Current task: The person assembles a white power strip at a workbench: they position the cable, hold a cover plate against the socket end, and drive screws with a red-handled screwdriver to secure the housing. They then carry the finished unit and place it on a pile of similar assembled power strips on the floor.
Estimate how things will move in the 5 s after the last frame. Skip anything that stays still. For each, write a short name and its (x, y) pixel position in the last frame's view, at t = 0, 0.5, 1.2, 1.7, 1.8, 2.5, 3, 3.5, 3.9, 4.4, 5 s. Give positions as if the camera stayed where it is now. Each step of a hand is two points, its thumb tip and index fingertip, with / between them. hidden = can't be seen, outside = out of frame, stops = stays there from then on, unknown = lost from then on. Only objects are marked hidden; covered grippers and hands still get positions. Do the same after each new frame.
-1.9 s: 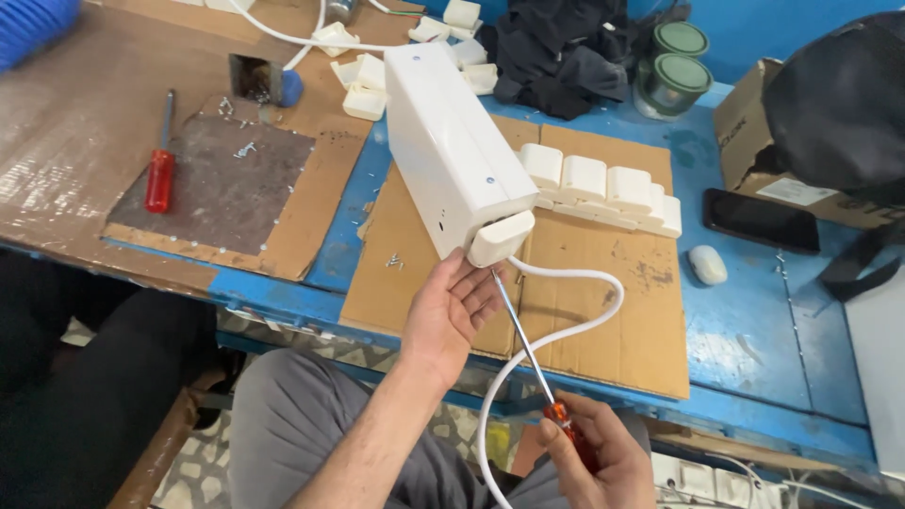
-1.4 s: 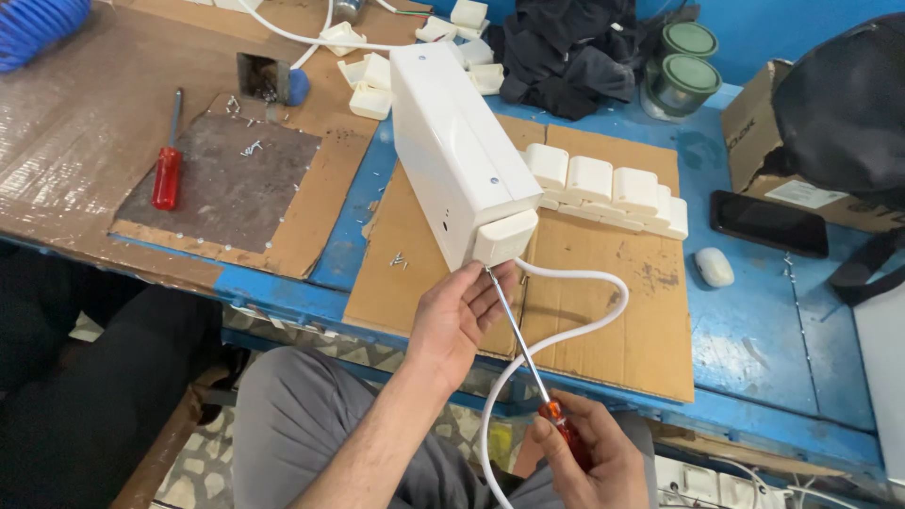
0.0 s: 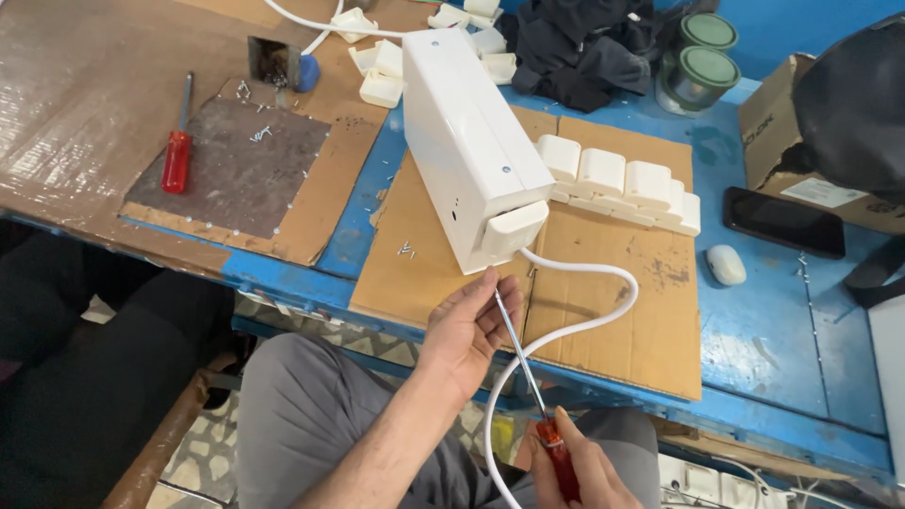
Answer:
red-handled screwdriver: (542, 410) (539, 419) (533, 403) (530, 409) (533, 412) (539, 422) (538, 405) (542, 406) (542, 402) (558, 393) (584, 391)
left hand: (486, 278)/(496, 279) (489, 284)/(504, 281) (471, 249)/(496, 251) (475, 275)/(491, 272) (475, 275)/(492, 275) (493, 286)/(511, 292) (487, 241)/(506, 247) (491, 241)/(508, 247) (490, 248)/(508, 253) (494, 288)/(510, 267) (468, 273)/(498, 259)
right hand: (539, 443)/(562, 415) (560, 443)/(536, 426) (543, 424)/(530, 414) (540, 440)/(534, 425) (540, 442)/(536, 425) (541, 451)/(545, 429) (543, 447)/(546, 412) (545, 440)/(553, 411) (547, 440)/(555, 408) (564, 430)/(584, 402) (606, 420)/(603, 403)

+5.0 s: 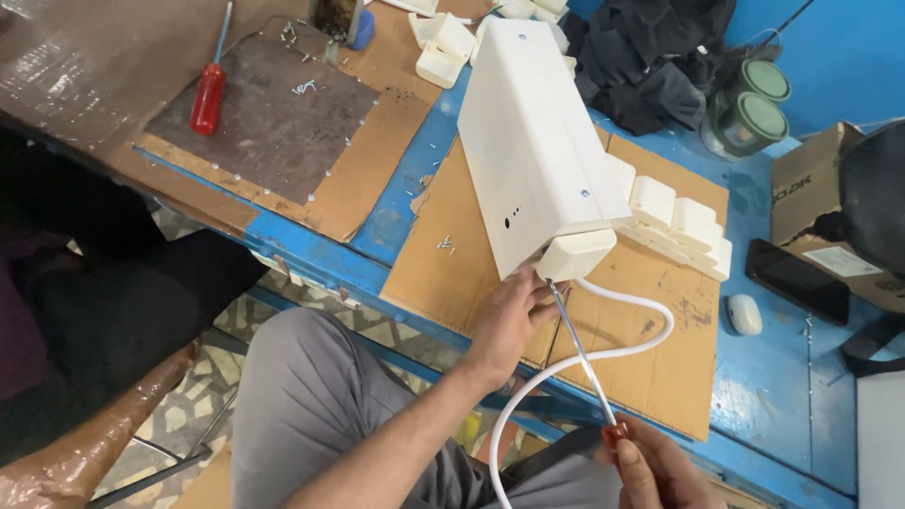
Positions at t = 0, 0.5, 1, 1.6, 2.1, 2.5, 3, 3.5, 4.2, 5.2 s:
red-handled screwdriver: (605, 409) (605, 404) (604, 396) (588, 396) (589, 396) (577, 394) (577, 383) (577, 377) (581, 384) (559, 387)
white power strip housing: (534, 147) (534, 147) (534, 147) (534, 147) (534, 147) (534, 147) (534, 147) (557, 144) (538, 146) (536, 150)
left hand: (522, 271)/(551, 262) (527, 272)/(553, 263) (524, 273)/(547, 265) (524, 272)/(548, 265) (525, 272)/(548, 269) (544, 298)/(566, 308) (566, 289)/(571, 293) (638, 45)/outside (599, 60)/(580, 12) (597, 54)/(581, 8)
right hand: (624, 442)/(621, 424) (607, 439)/(631, 407) (605, 427)/(625, 397) (599, 424)/(611, 403) (599, 425)/(607, 407) (611, 414)/(579, 407) (584, 434)/(609, 407) (588, 416)/(589, 397) (570, 416)/(596, 392) (569, 417)/(567, 412)

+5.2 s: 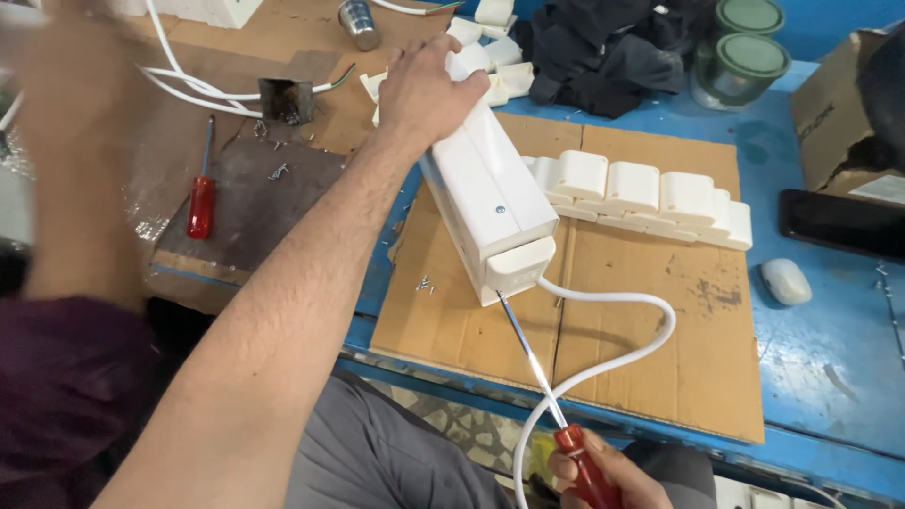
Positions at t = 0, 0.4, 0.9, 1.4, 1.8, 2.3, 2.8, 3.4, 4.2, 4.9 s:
red-handled screwdriver: (559, 416) (561, 415) (560, 412) (554, 414) (552, 414) (556, 411) (550, 409) (548, 407) (547, 402) (590, 396)
right hand: (574, 447)/(575, 441) (574, 452)/(570, 436) (567, 458)/(583, 432) (570, 459)/(569, 434) (592, 440)/(562, 434) (564, 466)/(588, 418) (565, 460)/(578, 419) (567, 446)/(567, 415) (559, 457)/(569, 419) unknown

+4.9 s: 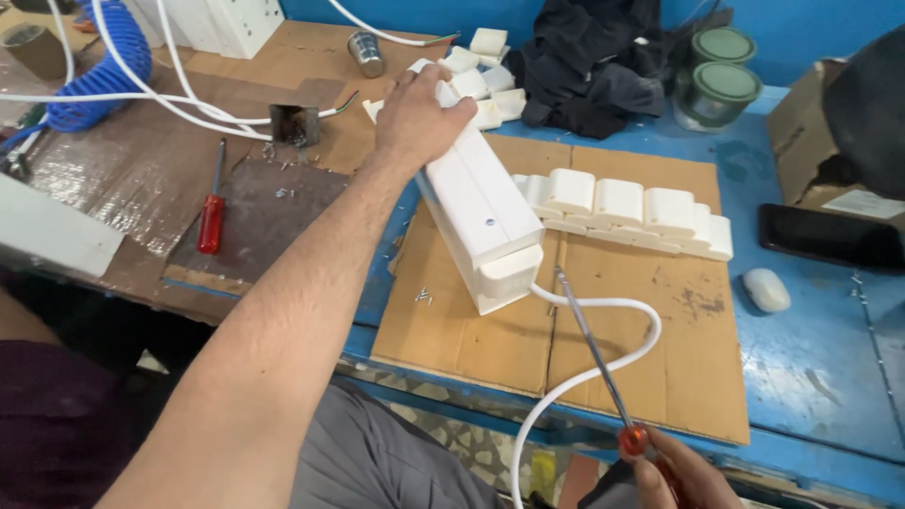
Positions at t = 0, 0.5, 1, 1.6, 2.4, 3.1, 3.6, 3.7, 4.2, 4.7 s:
red-handled screwdriver: (584, 408) (628, 398) (634, 399) (638, 399) (632, 403) (637, 397) (638, 392) (636, 390) (634, 395) (630, 395)

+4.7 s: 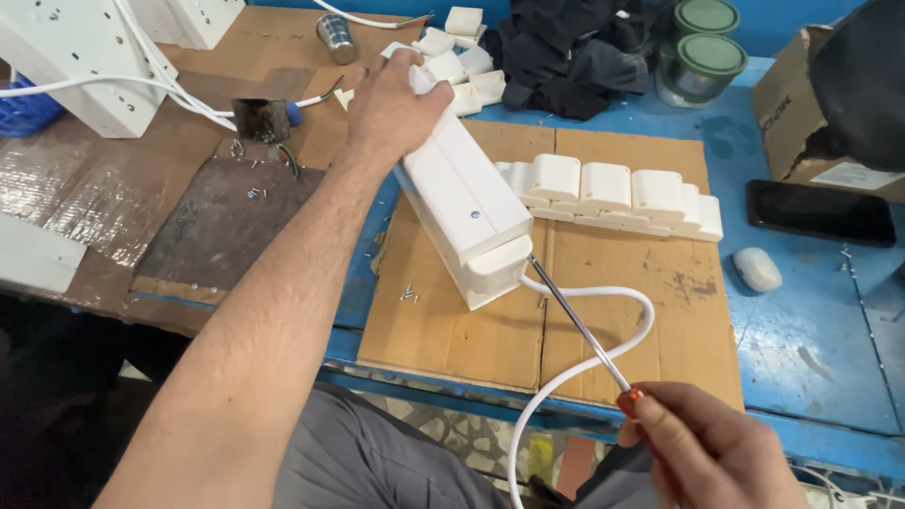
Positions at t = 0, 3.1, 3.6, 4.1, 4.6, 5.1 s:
left hand: (445, 88)/(417, 60) (439, 99)/(403, 58) (439, 93)/(404, 56) (431, 89)/(398, 54) (449, 94)/(417, 62) (434, 95)/(403, 58)

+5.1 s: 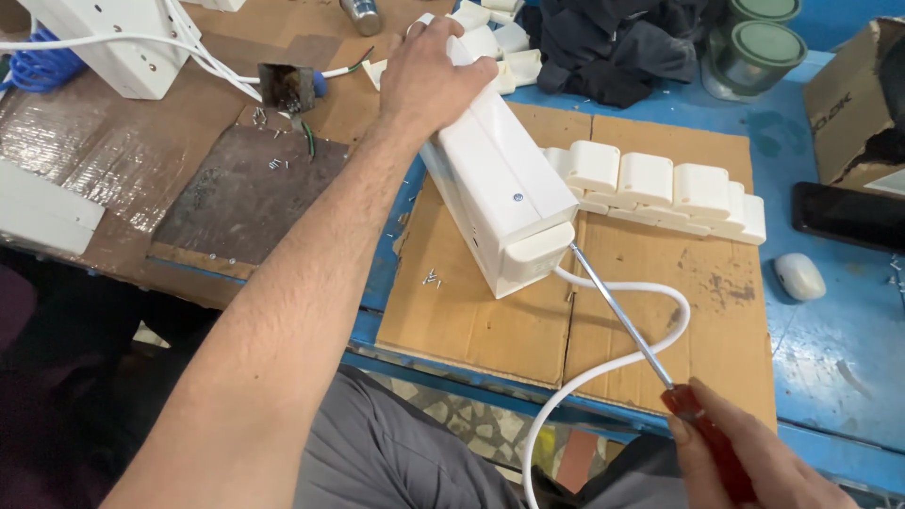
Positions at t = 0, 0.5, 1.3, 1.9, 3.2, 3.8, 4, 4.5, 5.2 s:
right hand: (689, 420)/(703, 384) (693, 412)/(705, 390) (709, 401)/(700, 403) (671, 414)/(678, 407) (698, 382)/(673, 398) (700, 386)/(670, 399) (678, 406)/(685, 382) (692, 398)/(663, 387) (668, 413)/(676, 385)

